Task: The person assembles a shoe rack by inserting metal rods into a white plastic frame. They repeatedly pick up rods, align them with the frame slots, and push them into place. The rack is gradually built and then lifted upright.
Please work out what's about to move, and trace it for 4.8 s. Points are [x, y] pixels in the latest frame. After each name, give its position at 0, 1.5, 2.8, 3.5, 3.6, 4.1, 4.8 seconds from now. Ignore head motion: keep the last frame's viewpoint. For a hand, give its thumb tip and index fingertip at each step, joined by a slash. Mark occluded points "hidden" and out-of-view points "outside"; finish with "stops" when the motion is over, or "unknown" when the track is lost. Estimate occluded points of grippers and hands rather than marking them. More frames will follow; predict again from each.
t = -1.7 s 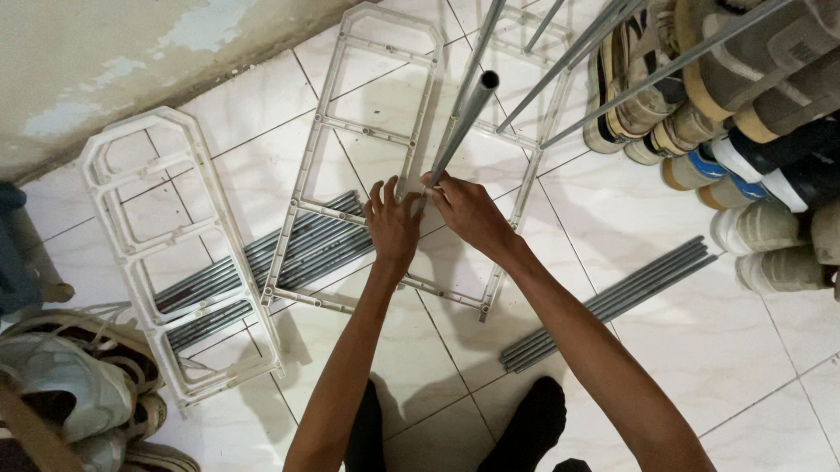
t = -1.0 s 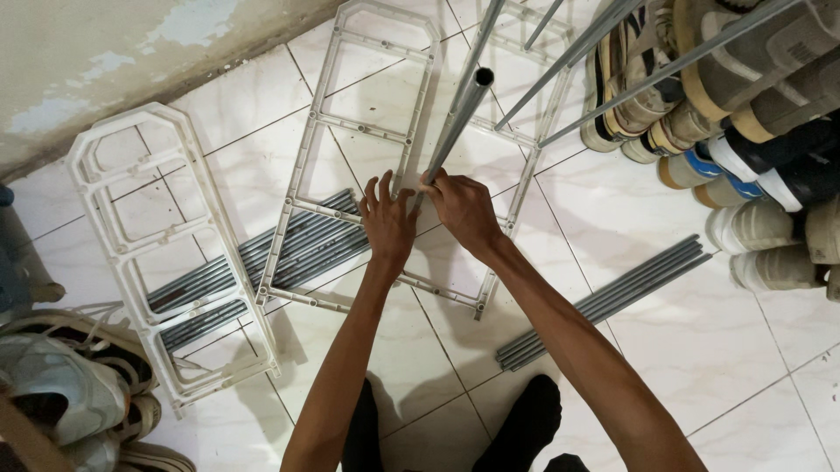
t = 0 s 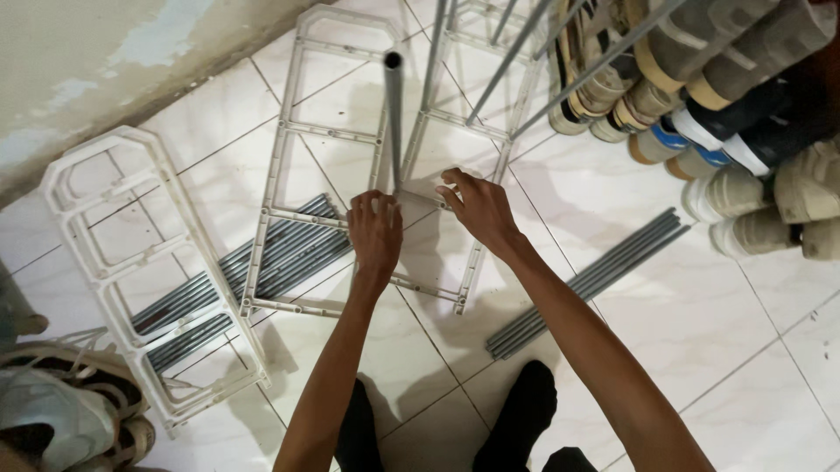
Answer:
gray metal rod: hidden hidden hidden [650, 215] [655, 207] [631, 168] [549, 97]
white plastic side frame with rods: [469, 128] [473, 108] stops
left hand: [396, 210]/[392, 201] [468, 215]/[471, 200] [574, 270]/[570, 264] [583, 258]/[576, 257] [588, 248]/[578, 248] [532, 213]/[526, 211] [469, 193]/[465, 183]
right hand: [440, 190]/[446, 179] [488, 232]/[501, 196] [602, 263]/[611, 259] [604, 242]/[602, 254] [599, 235]/[591, 252] [570, 184]/[559, 200] [468, 180]/[464, 186]

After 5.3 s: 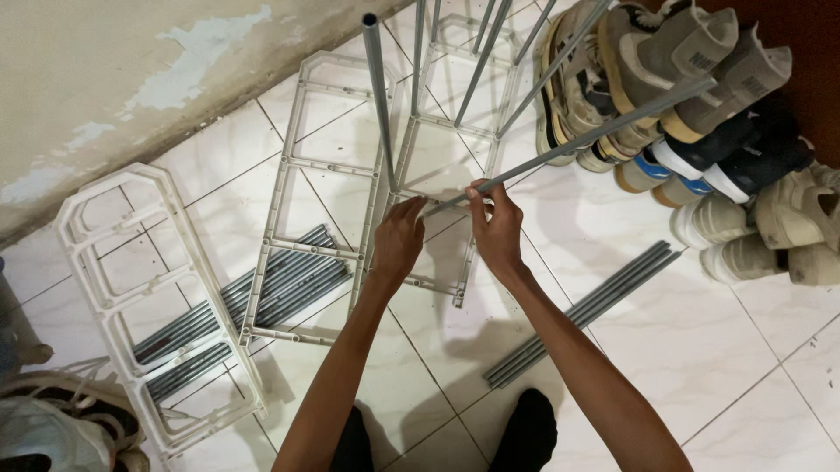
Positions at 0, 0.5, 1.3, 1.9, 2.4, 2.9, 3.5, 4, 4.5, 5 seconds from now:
gray metal rod: [571, 147] [567, 150] [533, 134] [488, 106] [497, 107] [517, 102] [517, 153] [481, 153] [477, 144] [473, 144]
left hand: [420, 220]/[424, 198] [425, 234]/[426, 201] stops
right hand: [470, 191]/[472, 186] [472, 188]/[474, 181] [459, 188]/[463, 181] [444, 182]/[450, 175] [447, 177]/[451, 170] [452, 179]/[456, 172] [450, 195]/[455, 186] [438, 196]/[444, 187] [436, 193]/[447, 190] [433, 190]/[447, 187]

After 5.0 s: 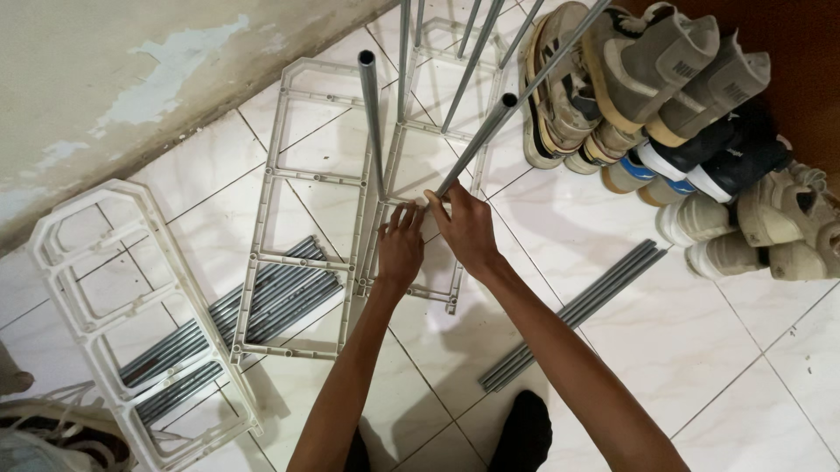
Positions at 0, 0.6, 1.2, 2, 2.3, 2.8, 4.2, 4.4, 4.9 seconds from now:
gray metal rod: hidden hidden hidden hidden hidden [588, 288] [627, 193] [631, 179] [650, 193]
left hand: [418, 237]/[419, 206] [419, 238]/[420, 205] [448, 243]/[451, 225] [561, 316]/[558, 306] [559, 314]/[554, 306] [548, 304]/[549, 296] [481, 236]/[488, 226] [474, 232]/[480, 227] [457, 237]/[463, 216]
right hand: [427, 196]/[441, 193] [425, 192]/[442, 193] [496, 206]/[504, 209] [588, 277]/[591, 279] [583, 281]/[587, 278] [576, 284]/[582, 282] [548, 211]/[541, 215] [515, 214]/[514, 214] [498, 219]/[501, 215]

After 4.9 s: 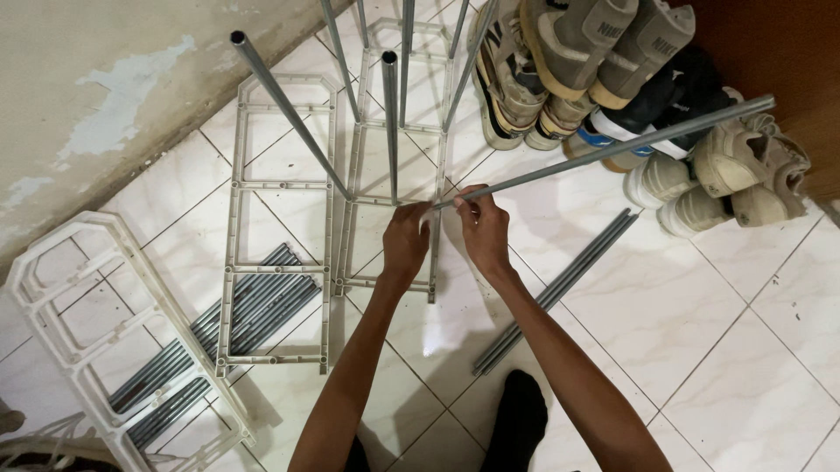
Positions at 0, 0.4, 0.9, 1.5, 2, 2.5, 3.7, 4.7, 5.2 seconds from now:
gray metal rod: [601, 155] [577, 165] [520, 144] [503, 145] [507, 141] [496, 143] [504, 129] [535, 101] [535, 101]
white plastic side frame with rods: [400, 143] [403, 141] [400, 142] [400, 142] [400, 141] [398, 142] [403, 133] [404, 124] [415, 122]
left hand: [426, 224]/[428, 203] [441, 246]/[429, 210] [440, 244]/[433, 206] [440, 244]/[433, 206] [440, 244]/[434, 205] [439, 243]/[432, 204] [432, 242]/[426, 210] [339, 271]/[321, 256] [350, 262]/[338, 256]
right hand: [458, 201]/[461, 196] [458, 200]/[462, 195] [447, 198]/[450, 191] [445, 202]/[448, 194] [445, 199]/[448, 192] [441, 198]/[445, 193] [441, 195]/[449, 190] [393, 287]/[390, 272] [424, 274]/[422, 264]

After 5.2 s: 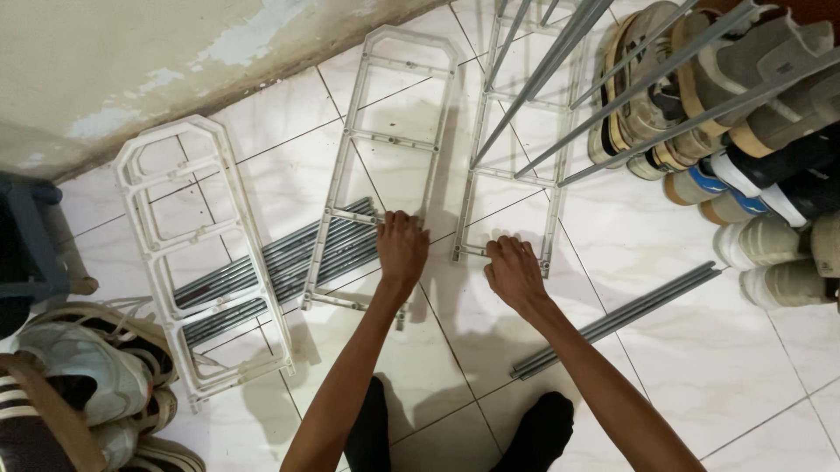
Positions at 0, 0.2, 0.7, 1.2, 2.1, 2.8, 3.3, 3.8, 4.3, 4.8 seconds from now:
white plastic side frame: [386, 168] [400, 169] [406, 173] [405, 175] [427, 185] stops
large bundle of gray metal rods: [280, 270] [280, 270] [280, 270] [280, 270] [263, 271] [239, 261] [233, 259] [229, 249] [207, 247] [194, 238]
left hand: [424, 232]/[414, 223] [446, 228]/[434, 219] [412, 223]/[413, 214] [345, 283]/[323, 223] [324, 253]/[296, 217] [291, 213]/[255, 191] [220, 253]/[195, 234] [221, 283]/[162, 253] [212, 281]/[159, 259] [208, 276]/[153, 258]
right hand: [492, 264]/[492, 255] [455, 265]/[466, 249] [433, 251]/[435, 216] [350, 277]/[344, 255] [342, 234]/[338, 216] [286, 205]/[292, 183] [255, 214]/[270, 174] [241, 214]/[250, 169] [203, 206]/[209, 170] [183, 232]/[182, 178]

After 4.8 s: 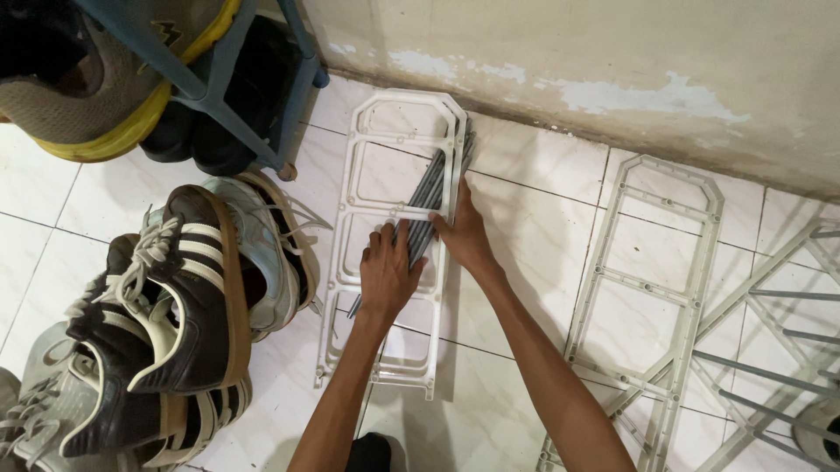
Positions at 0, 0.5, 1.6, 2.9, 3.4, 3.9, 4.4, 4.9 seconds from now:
white plastic side frame: [639, 319] [639, 319] [639, 319] [639, 319] [640, 318] [569, 287] [431, 266] [379, 260]
stack of white plastic frames: [394, 236] [378, 239] [380, 229] [372, 235] stops
large bundle of gray metal rods: [420, 216] [396, 219] [372, 210] [370, 225] stops
left hand: [423, 263]/[402, 220] [402, 254]/[379, 222] [399, 243]/[392, 226] [619, 338]/[613, 300] [587, 325]/[590, 296] [517, 305]/[514, 276] [382, 307]/[370, 281] [319, 297]/[322, 271]
right hand: [431, 213]/[465, 172] [415, 213]/[438, 178] [425, 217]/[446, 195] [674, 345]/[693, 340] [684, 387]/[695, 365] [611, 351]/[620, 336] [489, 321]/[490, 307] [429, 311]/[435, 298]

